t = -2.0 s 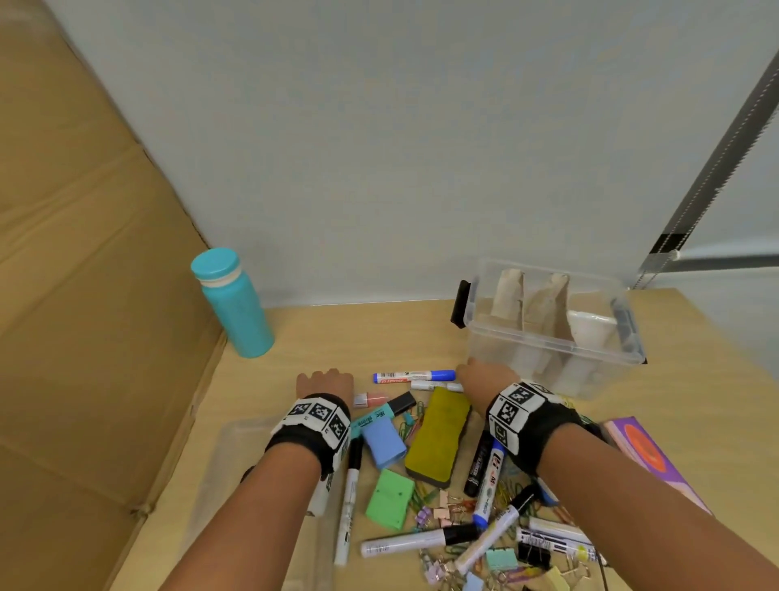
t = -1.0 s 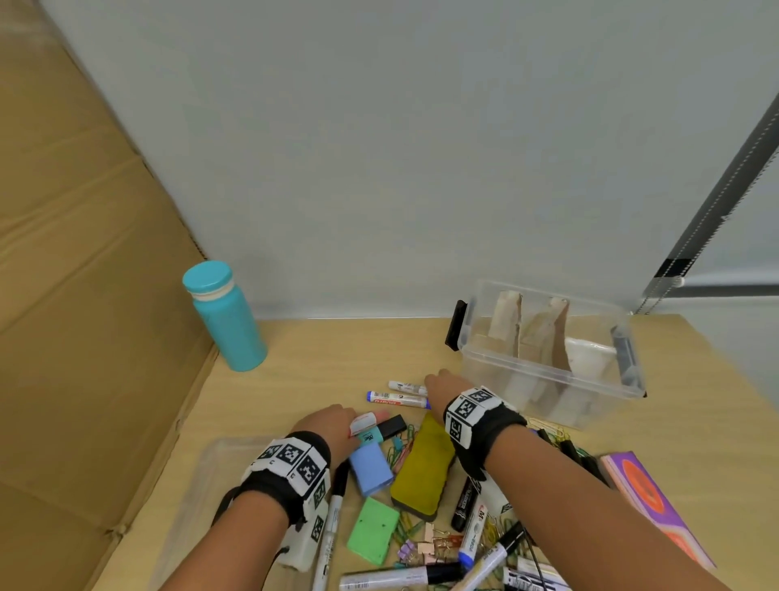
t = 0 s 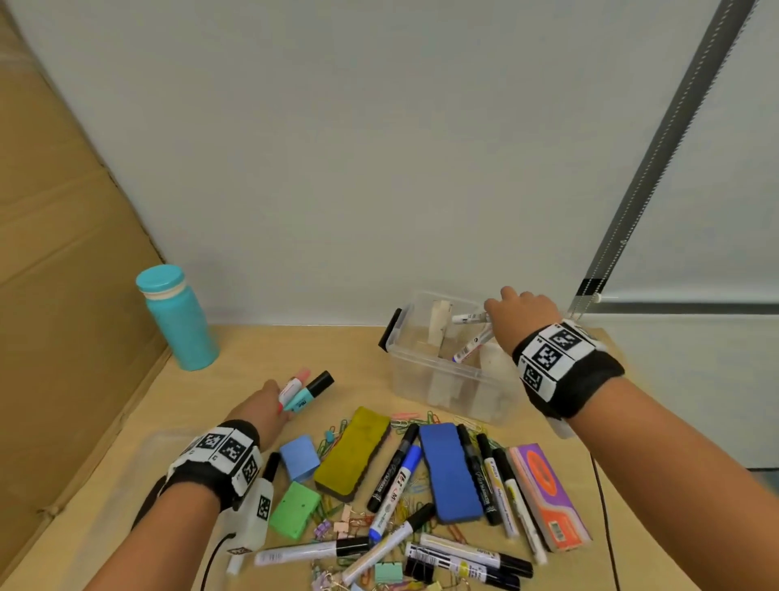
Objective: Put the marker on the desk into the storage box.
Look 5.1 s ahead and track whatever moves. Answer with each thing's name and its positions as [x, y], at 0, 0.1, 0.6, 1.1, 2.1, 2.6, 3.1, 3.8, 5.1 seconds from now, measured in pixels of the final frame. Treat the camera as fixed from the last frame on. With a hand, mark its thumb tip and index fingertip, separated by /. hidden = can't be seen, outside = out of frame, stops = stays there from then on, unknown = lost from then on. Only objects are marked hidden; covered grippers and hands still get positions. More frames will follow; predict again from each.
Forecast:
thin white marker with blue cap: [473, 345] [474, 344] [461, 380] [461, 380] hidden hidden hidden hidden hidden
thin white marker: [470, 318] [461, 326] [466, 303] [462, 345] hidden hidden hidden hidden hidden
white marker with pink cap: [292, 389] [297, 384] [311, 407] [325, 406] [473, 326] [461, 343] [450, 360] stops
teal highlighter with black cap: [308, 392] [314, 387] [332, 410] [347, 408] [473, 353] [465, 384] stops
whiteboard marker with blue cap: [396, 491] [396, 491] [396, 491] [396, 491] [396, 491] [396, 491] [394, 489] [392, 433] [369, 426]
black marker: [393, 467] [393, 467] [393, 467] [393, 467] [393, 467] [393, 467] [393, 467] [403, 445] [386, 421]
slim black marker: [478, 474] [478, 474] [478, 474] [478, 474] [478, 474] [478, 474] [478, 474] [478, 474] [483, 452]
white marker with black cap and yellow label: [497, 485] [497, 485] [497, 485] [497, 485] [497, 485] [497, 485] [497, 485] [482, 447] [491, 453]
left hand: [290, 411]/[278, 401] [297, 406]/[286, 397] [318, 429]/[303, 425] [336, 422]/[327, 411] [460, 348]/[453, 317] [463, 332]/[461, 324] [404, 482]/[394, 482] [386, 451]/[375, 450] [367, 441]/[353, 437]
right hand: [498, 318]/[492, 308] [487, 322]/[479, 314] [494, 318]/[492, 311] [472, 322]/[474, 308] [512, 363]/[530, 336] [512, 363]/[528, 336] [512, 365]/[524, 336] [480, 475]/[480, 450] [486, 483]/[485, 439]

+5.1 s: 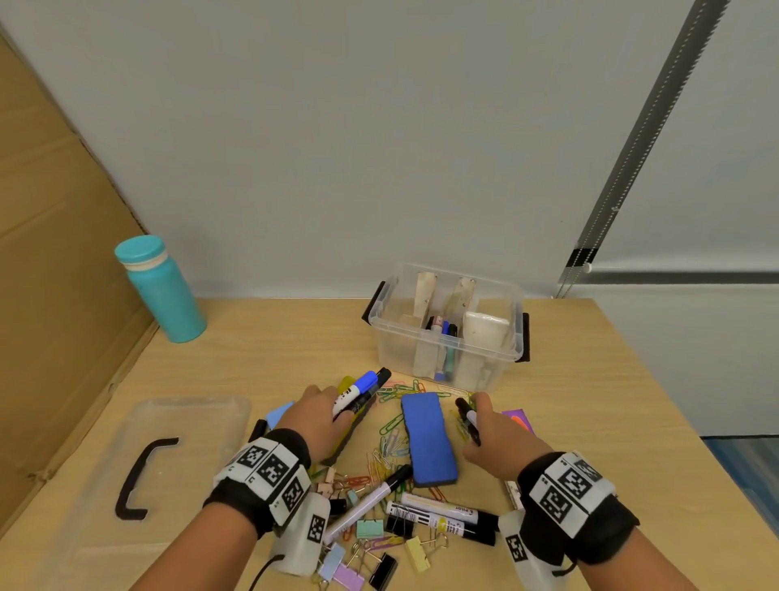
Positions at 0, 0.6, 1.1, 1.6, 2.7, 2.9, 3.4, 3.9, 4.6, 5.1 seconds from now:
whiteboard marker with blue cap: [353, 394] [341, 383] [333, 384] [345, 382] [449, 303] [454, 316] [436, 327] stops
black marker: [370, 389] [358, 375] [349, 375] [362, 372] [456, 319] [453, 320] [446, 322] hidden hidden hidden
slim black marker: [465, 417] [449, 302] [429, 315] [428, 319] hidden hidden hidden hidden hidden hidden
white marker with black cap and yellow label: [472, 418] [461, 296] [441, 290] [437, 325] hidden hidden hidden hidden hidden hidden
slim white marker with black cap: [511, 494] [511, 494] [511, 494] [511, 494] [511, 494] [511, 494] [511, 494] [486, 422] [483, 433] [467, 369]
thick white marker with black cap: [368, 503] [368, 503] [368, 503] [368, 503] [368, 503] [368, 503] [368, 503] [382, 487] [297, 385] [252, 425]
left hand: [350, 407]/[338, 404] [340, 397]/[329, 397] [331, 399]/[322, 400] [345, 397]/[338, 396] [447, 309]/[437, 302] [450, 325]/[441, 325] [431, 334]/[436, 324] [383, 490]/[373, 485] [297, 397]/[292, 399] [255, 447]/[240, 441]
right hand: [467, 445]/[468, 404] [459, 308]/[457, 315] [441, 293]/[454, 294] [454, 303]/[457, 292] [499, 333]/[518, 303] [499, 333]/[518, 304] [497, 333]/[515, 307] [487, 429]/[486, 430] [490, 442]/[495, 435] [479, 397]/[469, 369]

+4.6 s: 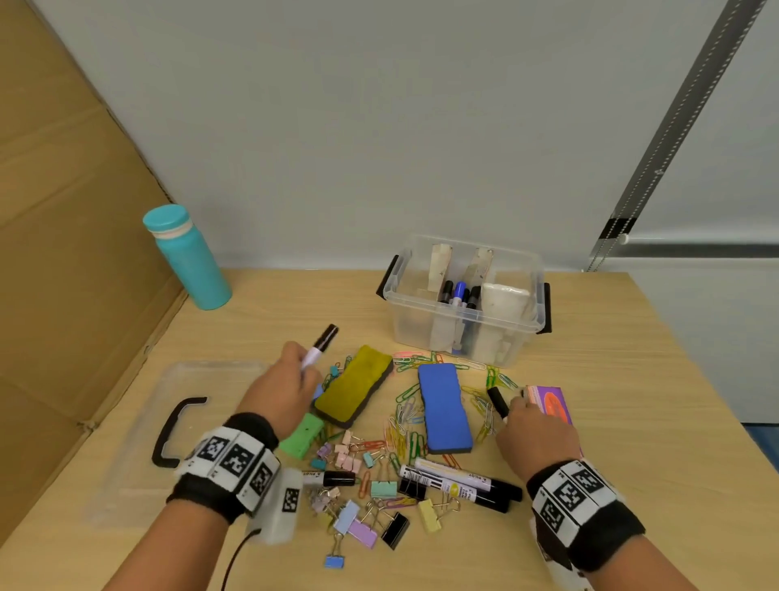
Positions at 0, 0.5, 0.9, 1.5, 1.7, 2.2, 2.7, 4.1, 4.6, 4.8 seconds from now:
slim white marker with black cap: [500, 405] [485, 339] [484, 266] [459, 293] [457, 290] hidden hidden hidden hidden hidden
thick white marker with black cap: [315, 351] [275, 388] [274, 384] [275, 356] [318, 340] [391, 297] [355, 318] [464, 296] hidden hidden
long white marker with black cap: [274, 408] [274, 405] [261, 433] [264, 400] [320, 377] [454, 282] [446, 291] hidden hidden hidden
thick white marker with black cap: [467, 479] [467, 479] [467, 479] [467, 479] [467, 479] [467, 479] [467, 479] [467, 479] [467, 479] [450, 474]
left hand: [314, 362]/[310, 364] [277, 408]/[263, 403] [273, 402]/[260, 405] [278, 372]/[262, 382] [327, 353]/[320, 360] [404, 305]/[407, 298] [347, 335]/[356, 307] [378, 332]/[395, 326] [324, 466]/[327, 458] [311, 477]/[317, 466]
right hand: [507, 414]/[513, 407] [496, 367]/[487, 339] [496, 271]/[498, 263] [471, 275]/[463, 283] [466, 297]/[455, 287] [449, 315]/[447, 290] [460, 288]/[466, 282] [517, 307]/[540, 284] [460, 463]/[465, 441] [467, 497]/[468, 454]

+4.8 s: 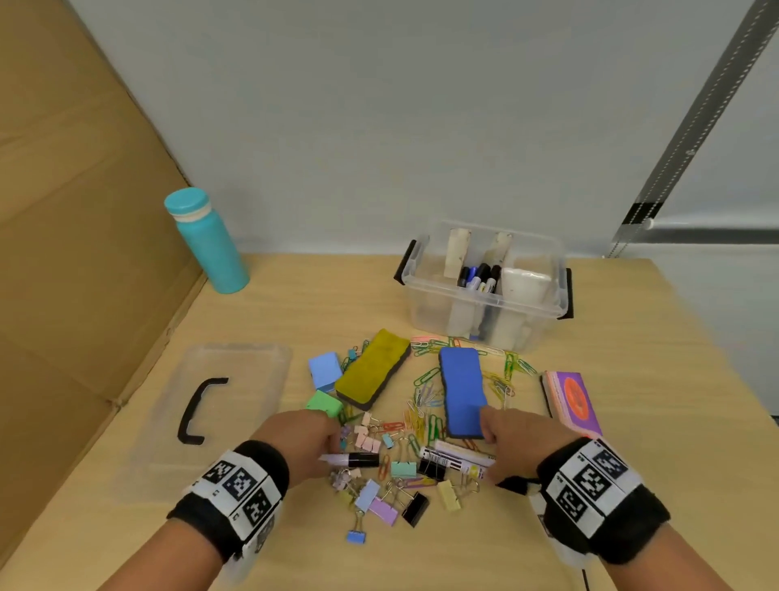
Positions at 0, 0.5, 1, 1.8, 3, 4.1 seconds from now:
thick white marker with black cap: [344, 459] [341, 399] [461, 388] [404, 339] [501, 254] [487, 271]
thick white marker with black cap: [469, 456] [473, 456] [516, 393] [495, 238] hidden [506, 268]
printed whiteboard marker with black cap: [464, 468] [470, 466] [482, 408] [423, 346] [500, 259] [495, 274]
left hand: [332, 456]/[337, 446] [341, 408]/[341, 400] [459, 422]/[455, 386] [405, 354]/[404, 341] [498, 265]/[479, 270] [462, 274]/[474, 255]
right hand: [486, 479]/[487, 437] [489, 479]/[493, 450] [492, 406]/[502, 394] [496, 235]/[497, 238] [530, 282]/[557, 260] [531, 286]/[549, 264]

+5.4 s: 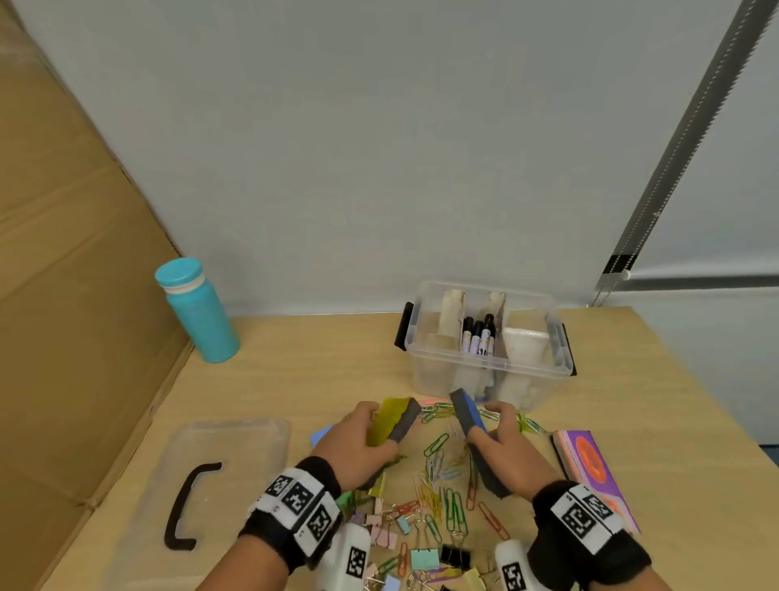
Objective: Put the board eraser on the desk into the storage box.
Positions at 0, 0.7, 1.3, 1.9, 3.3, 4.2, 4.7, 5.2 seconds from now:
yellow board eraser: [391, 426] [373, 408] [427, 519] [375, 416] [374, 397] [375, 422] [357, 415] [343, 413]
blue board eraser: [478, 441] [472, 415] [478, 442] [468, 432] [440, 473] [423, 420] [389, 415] [375, 411]
left hand: [396, 440]/[381, 402] [352, 359]/[371, 360] [451, 534]/[418, 441] [378, 401]/[387, 379] [360, 385]/[380, 364] [390, 396]/[401, 393] [371, 380]/[394, 381] [362, 375]/[380, 380]
right hand: [468, 432]/[481, 407] [465, 375]/[444, 376] [459, 405]/[452, 413] [456, 429]/[437, 405] [407, 468]/[409, 440] [433, 373]/[407, 374] [412, 383]/[400, 354] [425, 447]/[412, 430]

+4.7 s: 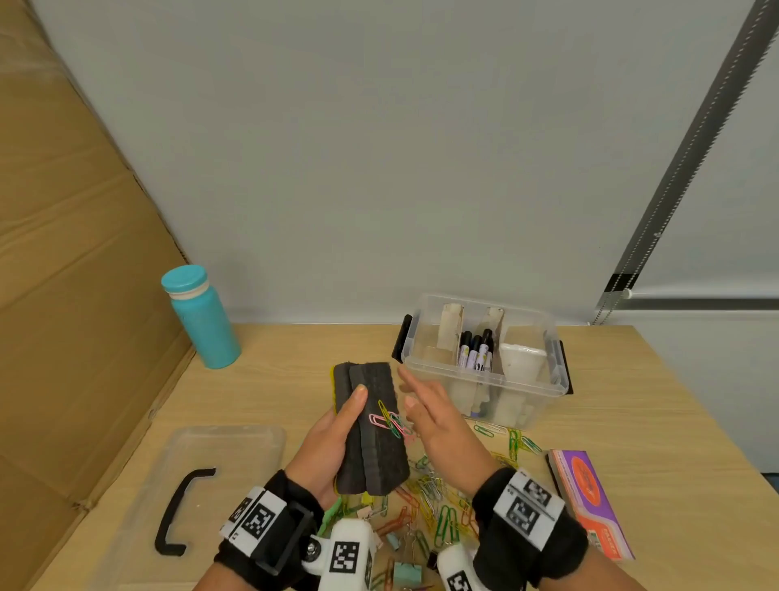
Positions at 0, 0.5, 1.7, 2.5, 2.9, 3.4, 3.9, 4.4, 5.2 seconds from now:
yellow board eraser: [349, 426] [337, 423] [369, 446] [366, 466] [326, 465] [290, 449] [300, 460] [318, 452] [349, 433]
blue board eraser: [381, 428] [367, 423] [398, 446] [394, 462] [356, 461] [321, 444] [326, 458] [345, 446] [403, 397]
purple and orange board eraser: [590, 502] [590, 502] [590, 502] [600, 480] [538, 393] [460, 303] [423, 337] [426, 344] [433, 358]
left hand: [365, 392]/[388, 393] [356, 386]/[375, 392] [390, 409]/[406, 411] [381, 425]/[399, 431] [343, 420]/[362, 432] [308, 404]/[327, 417] [316, 418]/[338, 427] [321, 412]/[342, 419] [345, 389]/[358, 392]
right hand: [405, 396]/[394, 366] [417, 461]/[405, 443] [419, 450]/[417, 449] [595, 487]/[579, 469] [568, 372]/[541, 385] [482, 297]/[484, 296] [436, 332]/[435, 333] [407, 390]/[392, 370] [396, 466]/[396, 424]

